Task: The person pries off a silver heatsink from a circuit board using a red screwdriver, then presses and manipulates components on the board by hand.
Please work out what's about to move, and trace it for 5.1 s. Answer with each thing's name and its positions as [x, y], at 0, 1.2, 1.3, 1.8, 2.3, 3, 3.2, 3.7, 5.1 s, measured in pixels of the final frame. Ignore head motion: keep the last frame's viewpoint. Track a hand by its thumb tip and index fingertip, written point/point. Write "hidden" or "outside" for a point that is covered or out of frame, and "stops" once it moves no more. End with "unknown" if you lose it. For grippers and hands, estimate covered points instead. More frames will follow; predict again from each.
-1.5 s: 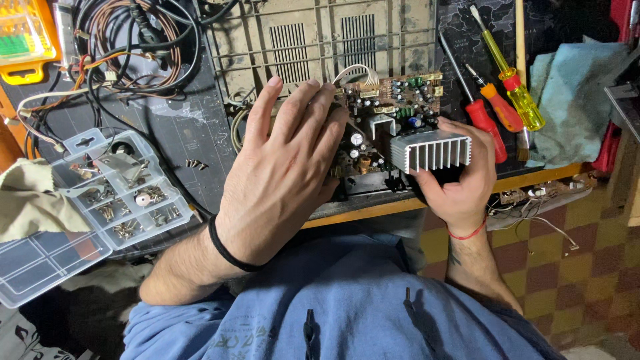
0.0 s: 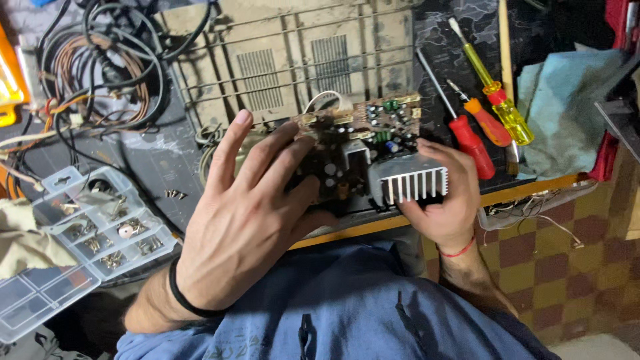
red-handled screwdriver: [459, 126] [459, 126] [459, 126] [459, 126] [459, 126] [459, 126] [459, 126] [461, 128] [476, 191]
left hand: [335, 214]/[309, 186] [345, 212]/[321, 181] [344, 213]/[320, 180] [343, 214]/[319, 183] [342, 221]/[320, 190] [344, 270]/[327, 202] [339, 269]/[334, 202] [323, 267]/[329, 200] [244, 354]/[269, 299]
right hand: [402, 187]/[428, 151] [398, 186]/[412, 154] [399, 181]/[413, 153] [392, 188]/[416, 150] [390, 188]/[418, 149] [484, 238]/[483, 179] [484, 219]/[488, 180] [466, 164]/[493, 153] [485, 250]/[489, 216]

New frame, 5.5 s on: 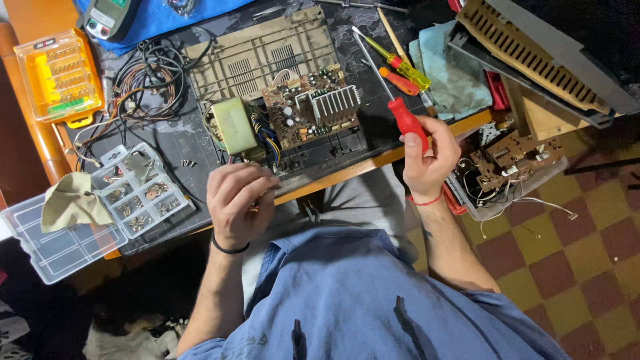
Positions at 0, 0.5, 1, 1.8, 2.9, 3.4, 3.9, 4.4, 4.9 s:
red-handled screwdriver: [397, 107] [378, 90] [373, 88] [365, 82] [367, 82] [387, 75] [314, 165] [317, 163] [318, 160]
left hand: [274, 193]/[278, 180] [267, 162]/[264, 146] [260, 159]/[268, 153] [259, 158]/[270, 155] [262, 160]/[271, 154] [259, 161]/[268, 154] [208, 205]/[212, 192] [184, 167]/[182, 165] [189, 162]/[185, 162]
right hand: [407, 134]/[409, 123] [385, 112]/[399, 108] [377, 107]/[392, 101] [371, 109]/[385, 91] [370, 109]/[382, 88] [397, 101]/[401, 91] [328, 186]/[330, 154] [327, 182]/[331, 153] [325, 179]/[333, 149]

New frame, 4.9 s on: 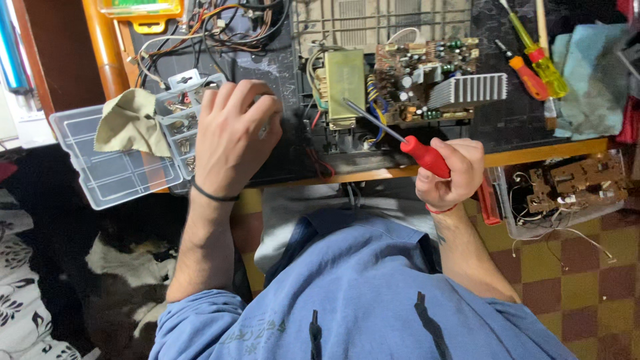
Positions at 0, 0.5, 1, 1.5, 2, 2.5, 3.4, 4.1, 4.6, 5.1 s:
red-handled screwdriver: [408, 145] [488, 143] [513, 149] [507, 156] [513, 157] [518, 158] [499, 125] [491, 114] [481, 111] [470, 96]
small dark screw: hidden hidden [405, 137] [404, 145] [399, 145] [404, 138] [428, 113] [428, 111] [427, 110] hidden
left hand: [275, 112]/[274, 112] [390, 137]/[398, 134] [404, 141]/[410, 133] [408, 150]/[413, 148] [403, 149]/[403, 148] [405, 144]/[404, 141] [400, 154]/[396, 135] [398, 142]/[410, 65] [396, 128]/[404, 58] [402, 123]/[401, 62]
right hand: [418, 171]/[436, 139] [512, 177]/[519, 145] [586, 167]/[569, 138] [561, 172]/[561, 145] [567, 176]/[619, 138] [537, 165]/[621, 147] [482, 139]/[579, 101] [474, 131]/[565, 84] [459, 129]/[548, 78] [435, 115]/[507, 66]

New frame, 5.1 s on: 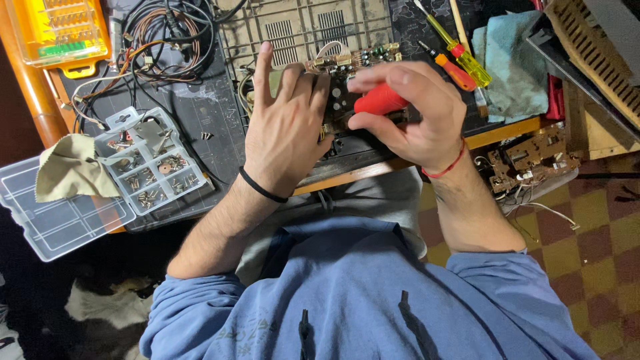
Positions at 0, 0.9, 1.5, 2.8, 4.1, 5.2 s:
red-handled screwdriver: [371, 105] [352, 115] [356, 105] [363, 104] [356, 115] [357, 111]
right hand: [349, 124]/[389, 76] [336, 131]/[341, 102] [367, 109]/[358, 76] [377, 102]/[374, 84] [354, 127]/[350, 104] [348, 131]/[359, 104]

